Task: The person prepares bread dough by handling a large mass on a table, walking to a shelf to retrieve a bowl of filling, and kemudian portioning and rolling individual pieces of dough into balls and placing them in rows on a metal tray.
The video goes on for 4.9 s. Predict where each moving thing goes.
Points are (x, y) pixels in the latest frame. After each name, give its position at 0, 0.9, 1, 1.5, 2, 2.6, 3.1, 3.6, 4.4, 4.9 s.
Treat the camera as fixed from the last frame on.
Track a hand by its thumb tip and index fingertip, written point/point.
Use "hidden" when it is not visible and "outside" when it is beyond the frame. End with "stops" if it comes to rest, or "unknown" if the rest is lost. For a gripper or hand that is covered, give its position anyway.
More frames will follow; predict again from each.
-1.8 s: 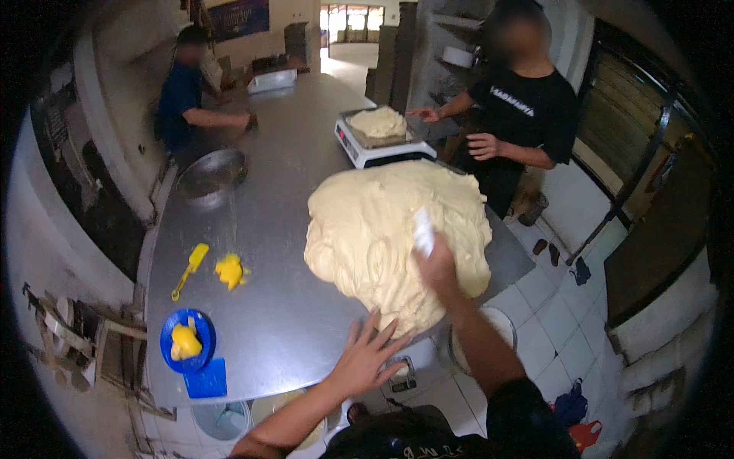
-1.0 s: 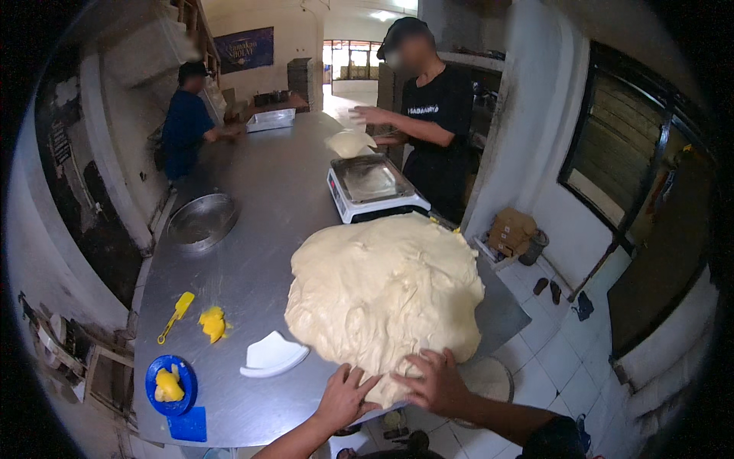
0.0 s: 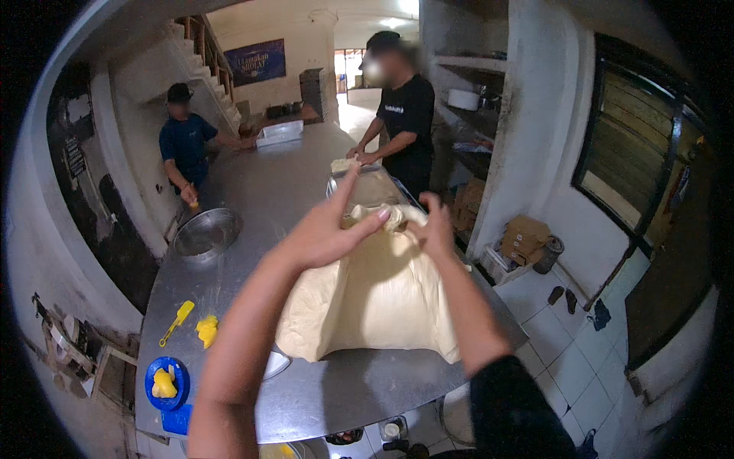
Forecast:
large mass of bread dough: (373, 293) (403, 285) (398, 294) (399, 287) (401, 302) (380, 285) (386, 285) (375, 290) (381, 289) (375, 293)
left hand: (385, 222)/(355, 184) (371, 248)/(360, 231) (374, 275)/(374, 260) (442, 322)/(441, 301) (402, 355)/(404, 319) (392, 247)/(374, 242) (394, 243)/(383, 259) (342, 309)/(309, 293) (344, 276)/(329, 265) (403, 298)/(389, 273)
right hand: (411, 223)/(426, 197) (444, 267)/(431, 252) (471, 297)/(468, 275) (452, 323)/(457, 302) (442, 317)/(440, 266) (413, 242)/(419, 217) (407, 255)/(413, 250) (416, 281)/(419, 244) (394, 264)/(404, 270) (417, 299)/(431, 276)

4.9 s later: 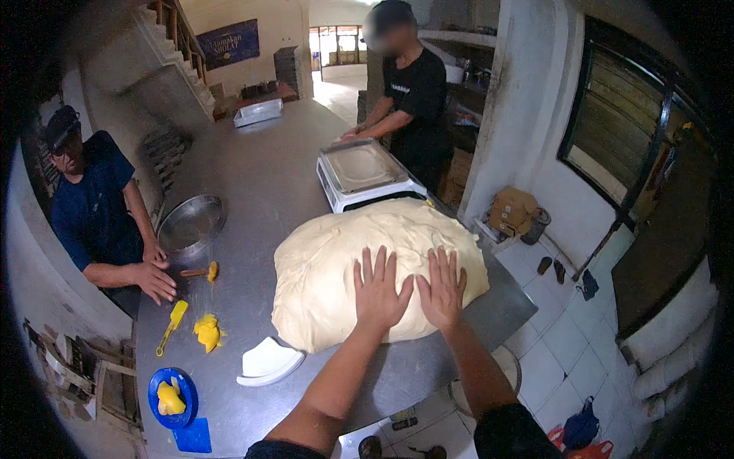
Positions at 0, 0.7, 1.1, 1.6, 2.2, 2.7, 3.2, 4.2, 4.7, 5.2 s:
left hand: (407, 275)/(389, 250) (403, 269)/(376, 250) (450, 299)/(411, 272) (399, 282)/(383, 261) (389, 255)/(381, 264) (388, 291)/(378, 297) (360, 311)/(338, 286) (345, 293)/(334, 292) (348, 302)/(334, 297) (419, 318)/(383, 283)
right hand: (420, 274)/(433, 249) (557, 405)/(556, 395) outside (515, 312)/(512, 283) (413, 236)/(414, 241) (427, 295)/(429, 262) (422, 291)/(428, 260) (393, 293)/(401, 280) (391, 297)/(400, 264) (441, 270)/(449, 239)

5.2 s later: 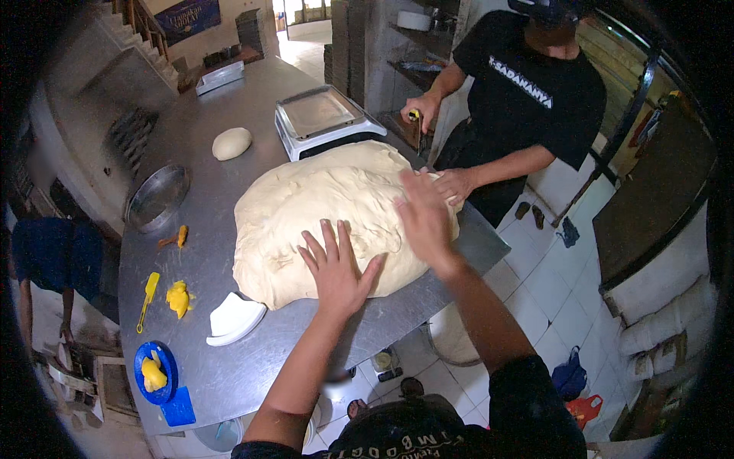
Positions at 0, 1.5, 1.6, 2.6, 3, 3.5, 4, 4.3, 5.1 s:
left hand: (380, 261)/(339, 224) (526, 432)/(530, 421) outside/(532, 455) (629, 434)/(627, 433) (491, 338)/(487, 323) (389, 221)/(349, 197) (370, 216)/(325, 204) (404, 256)/(370, 255) (535, 251)/(520, 249)
right hand: (399, 208)/(406, 175) (411, 216)/(416, 180) (443, 217)/(453, 185) (641, 292)/(643, 290) (592, 352)/(593, 349) (543, 422)/(546, 418) (558, 411)/(559, 409) (581, 359)/(580, 358) (597, 294)/(597, 297)

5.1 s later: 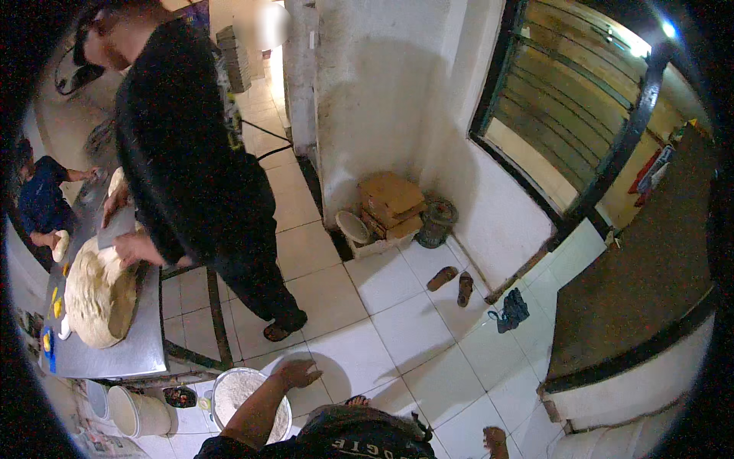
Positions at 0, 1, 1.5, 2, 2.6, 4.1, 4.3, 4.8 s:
left hand: (321, 375)/(313, 362) (297, 349)/(295, 354) (266, 217)/(263, 225) (221, 174)/(221, 184) (201, 121)/(200, 123) (180, 109)/(177, 109) (178, 108)/(174, 107) (184, 119)/(179, 120)
right hand: (483, 430)/(485, 431) (318, 220)/(316, 216) (242, 170)/(241, 169) (257, 159)/(258, 159) (295, 165)/(300, 170) (187, 106)/(182, 105) (189, 102)/(183, 99) (192, 114)/(183, 116)

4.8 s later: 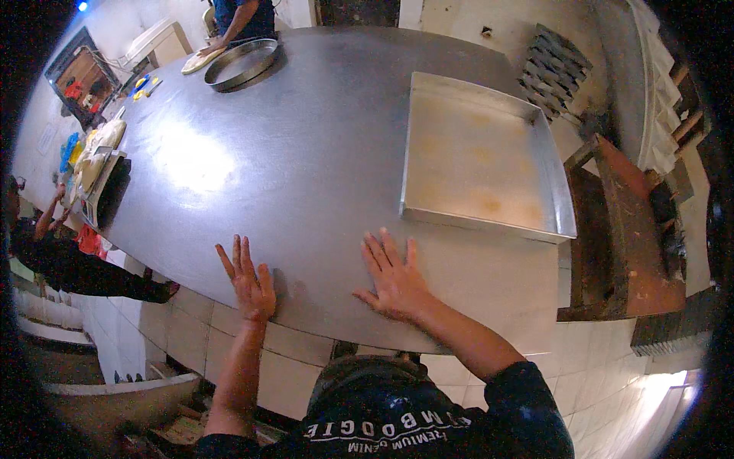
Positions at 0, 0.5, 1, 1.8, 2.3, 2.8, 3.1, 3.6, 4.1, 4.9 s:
rectangular metal tray: (482, 161) (482, 161) (482, 161) (496, 165) (519, 152) (507, 141) (527, 155) (547, 145) (535, 137) (490, 166)
left hand: (261, 260)/(243, 237) (236, 270)/(228, 241) (236, 254)/(227, 233) (384, 182)/(371, 177) (362, 197)/(355, 183) (356, 198)/(345, 184) (357, 138)/(349, 132) (358, 50)/(378, 73) (346, 69)/(358, 84) (402, 194)/(390, 188)
right hand: (358, 291)/(369, 245) (304, 323)/(297, 288) (475, 330)/(502, 309) (557, 228)/(557, 214) (575, 281)/(588, 256) (576, 265)/(587, 239) (606, 238)/(600, 223) (657, 185)/(639, 184) (653, 170)/(630, 166) (543, 239)/(545, 232)

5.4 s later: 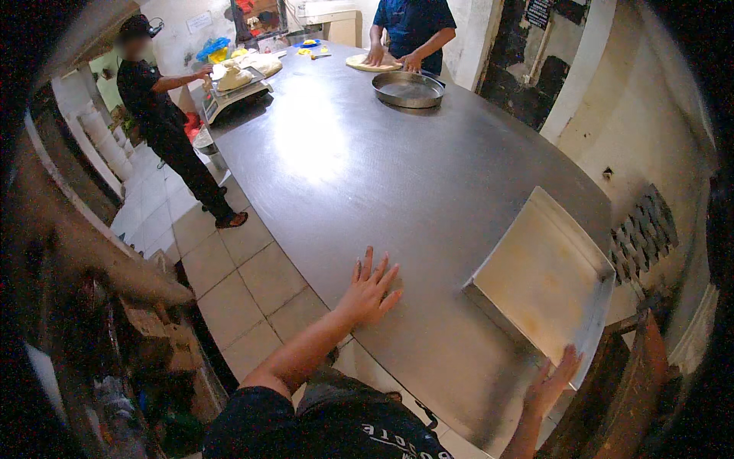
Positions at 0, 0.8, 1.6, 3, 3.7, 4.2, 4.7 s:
left hand: (396, 294)/(397, 268) (286, 202)/(281, 182) (287, 192)/(285, 176) (488, 295)/(487, 279) (563, 443)/(580, 439) outside outside
right hand: (548, 360)/(567, 346) (331, 176)/(350, 161) (421, 360)/(448, 339) (436, 446)/(456, 450) outside outside outside

